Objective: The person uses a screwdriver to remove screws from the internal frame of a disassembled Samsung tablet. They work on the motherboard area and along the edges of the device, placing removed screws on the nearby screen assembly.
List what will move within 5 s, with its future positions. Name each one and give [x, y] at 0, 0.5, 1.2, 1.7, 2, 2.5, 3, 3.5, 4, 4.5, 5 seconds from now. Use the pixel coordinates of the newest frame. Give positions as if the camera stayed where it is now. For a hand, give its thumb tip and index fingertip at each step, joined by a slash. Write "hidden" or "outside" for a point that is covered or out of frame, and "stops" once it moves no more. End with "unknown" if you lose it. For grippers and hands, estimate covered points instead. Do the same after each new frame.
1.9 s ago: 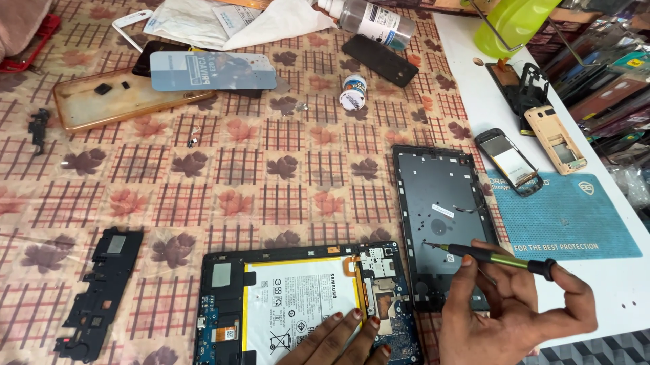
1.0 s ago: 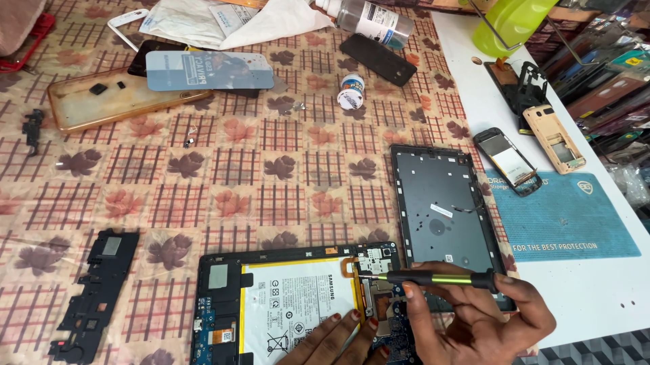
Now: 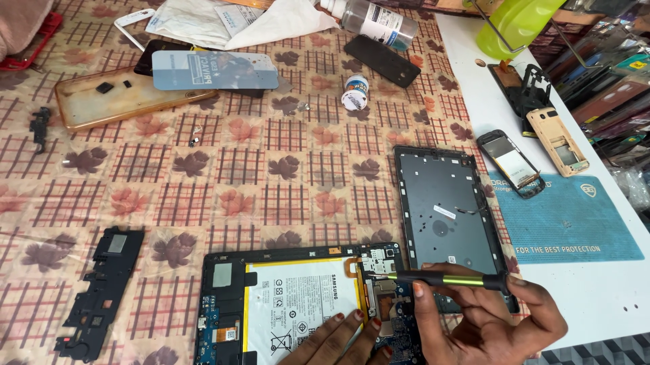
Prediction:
green and black screwdriver: [445, 279] [441, 282] [413, 298] [419, 293] [425, 294] [429, 292] [437, 294] [440, 273] [442, 275] [443, 287] [448, 304]
left hand: [363, 357]/[377, 338] [364, 356]/[377, 339] [361, 354]/[368, 321] [372, 355]/[370, 328] [373, 355]/[369, 328] [368, 353]/[373, 333] [371, 356]/[376, 333] [367, 359]/[379, 342] [367, 359]/[379, 343] [366, 342]/[364, 335] [355, 341]/[354, 326]
right hand: [431, 284]/[508, 275] [431, 285]/[502, 284] [439, 301]/[416, 281] [469, 301]/[426, 282] [481, 296]/[431, 273] [490, 289]/[431, 278] [470, 273]/[406, 263] [435, 273]/[503, 274] [432, 276]/[502, 274] [432, 286]/[494, 278] [432, 311]/[478, 288]

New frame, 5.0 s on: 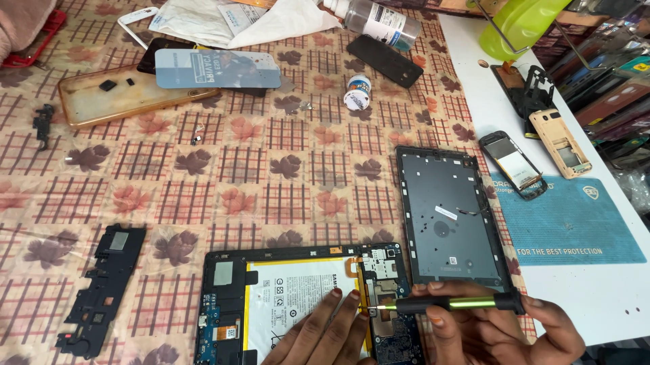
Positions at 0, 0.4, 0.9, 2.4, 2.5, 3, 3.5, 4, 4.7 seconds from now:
green and black screwdriver: [449, 303] [449, 305] [451, 305] [446, 339] [445, 339] [443, 343] [441, 344] [460, 312] [461, 286]
left hand: [356, 339]/[355, 324] [369, 358]/[357, 320] [371, 357]/[361, 318] [353, 353]/[345, 333] [352, 354]/[345, 334] [350, 354]/[344, 334] [352, 354]/[345, 333] [361, 350]/[347, 316] [358, 348]/[367, 332]
right hand: [433, 310]/[480, 288] [440, 311]/[498, 297] [440, 310]/[487, 289] [446, 360]/[432, 327] [477, 344]/[437, 336] [515, 325]/[427, 330] [511, 326]/[424, 327] [537, 307]/[455, 300] [511, 303]/[469, 283]

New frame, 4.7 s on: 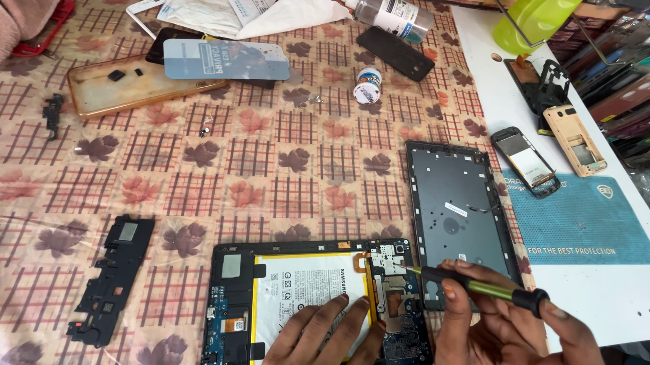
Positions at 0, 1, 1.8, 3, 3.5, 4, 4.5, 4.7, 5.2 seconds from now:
green and black screwdriver: [472, 284] [429, 269] [431, 267] [419, 271] [424, 276] [433, 260] [509, 305] [497, 301] [500, 284]
opened Samsung tablet with exposed battery: [317, 303] [317, 303] [317, 303] [317, 303] [317, 303] [317, 303] [319, 303] [309, 297] [294, 276]
left hand: [367, 343]/[377, 328] [367, 339]/[374, 327] [366, 339]/[375, 327] [367, 339]/[374, 327] [370, 341]/[376, 329] [367, 344]/[371, 328] [343, 338]/[342, 296] [321, 329]/[326, 285] [263, 329]/[221, 252]
right hand: [523, 302]/[480, 281] [429, 276]/[483, 258] [421, 264]/[487, 252] [413, 275]/[470, 256] [412, 273]/[486, 266] [428, 265]/[489, 250] [498, 293]/[506, 293] [489, 285]/[495, 289] [494, 273]/[494, 265]

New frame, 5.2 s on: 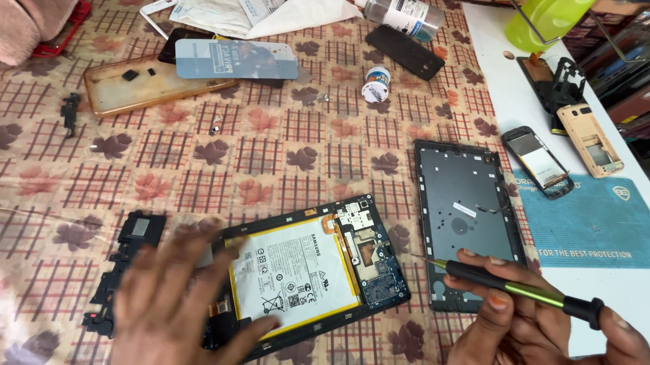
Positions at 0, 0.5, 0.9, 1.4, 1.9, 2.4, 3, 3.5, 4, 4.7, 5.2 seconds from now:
green and black screwdriver: [508, 286] [492, 290] [504, 298] [498, 310] [496, 308] [502, 317] [446, 334] [423, 329] [434, 311] [469, 301] [459, 311]
opened Samsung tablet with exposed battery: [300, 274] [299, 275] [350, 260] stops
black plastic speaker cover: [125, 274] [125, 274] [125, 274] [125, 274] [134, 289] [313, 327] [358, 325] [345, 353] [347, 331] [351, 335] [351, 342]
left hand: [268, 325]/[228, 248] [247, 364]/[208, 239] [340, 338]/[336, 301] [136, 303]/[89, 258] [141, 291]/[99, 239] [296, 317]/[300, 288] [357, 346]/[350, 306] [343, 362]/[334, 340] [319, 339]/[316, 319] [334, 354]/[341, 313] [348, 356]/[346, 343]
right hand: [501, 274]/[501, 267] [485, 281]/[487, 271] [499, 294]/[500, 285] [482, 318]/[480, 290] [483, 312]/[482, 285] [489, 299]/[497, 296] [394, 327]/[439, 275] [379, 339]/[397, 298] [406, 299]/[423, 266] [475, 288]/[492, 245] [464, 289]/[475, 250]

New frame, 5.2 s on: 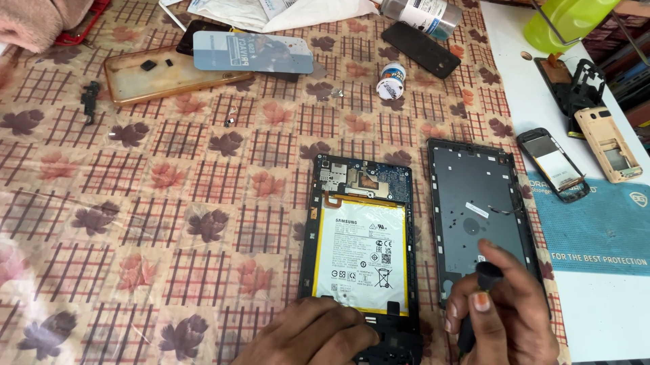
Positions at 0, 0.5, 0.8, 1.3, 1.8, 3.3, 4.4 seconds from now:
green and black screwdriver: [475, 309] [473, 309] [475, 309] [531, 326] [588, 289] [555, 309] [512, 325]
left hand: [361, 348]/[360, 335] [353, 339]/[356, 326] [364, 364]/[369, 344] [388, 349]/[383, 349] [390, 358]/[401, 348] [391, 356]/[391, 358] [392, 348]/[393, 344]
right hand: [481, 287]/[493, 249] [479, 287]/[487, 251] [481, 284]/[491, 247] [555, 293]/[511, 286] [551, 283]/[555, 284] [522, 296]/[535, 288] [477, 315]/[496, 312]

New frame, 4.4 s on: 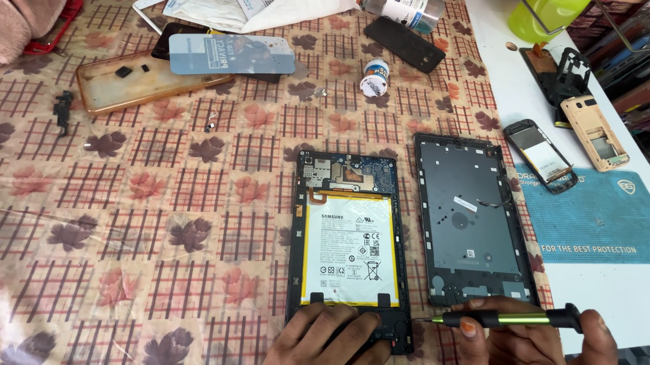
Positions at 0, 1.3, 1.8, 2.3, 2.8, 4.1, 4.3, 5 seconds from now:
left hand: [379, 349]/[379, 346] [391, 337]/[389, 330] [389, 337]/[390, 326] [386, 339]/[396, 323] [387, 337]/[395, 321] [389, 335]/[392, 326] stops
right hand: [465, 310]/[483, 306] [465, 318]/[485, 313] [466, 320]/[484, 310] [463, 314]/[481, 309] [467, 317]/[486, 311] [468, 316]/[478, 309] [471, 322]/[478, 314] [469, 308]/[482, 307]

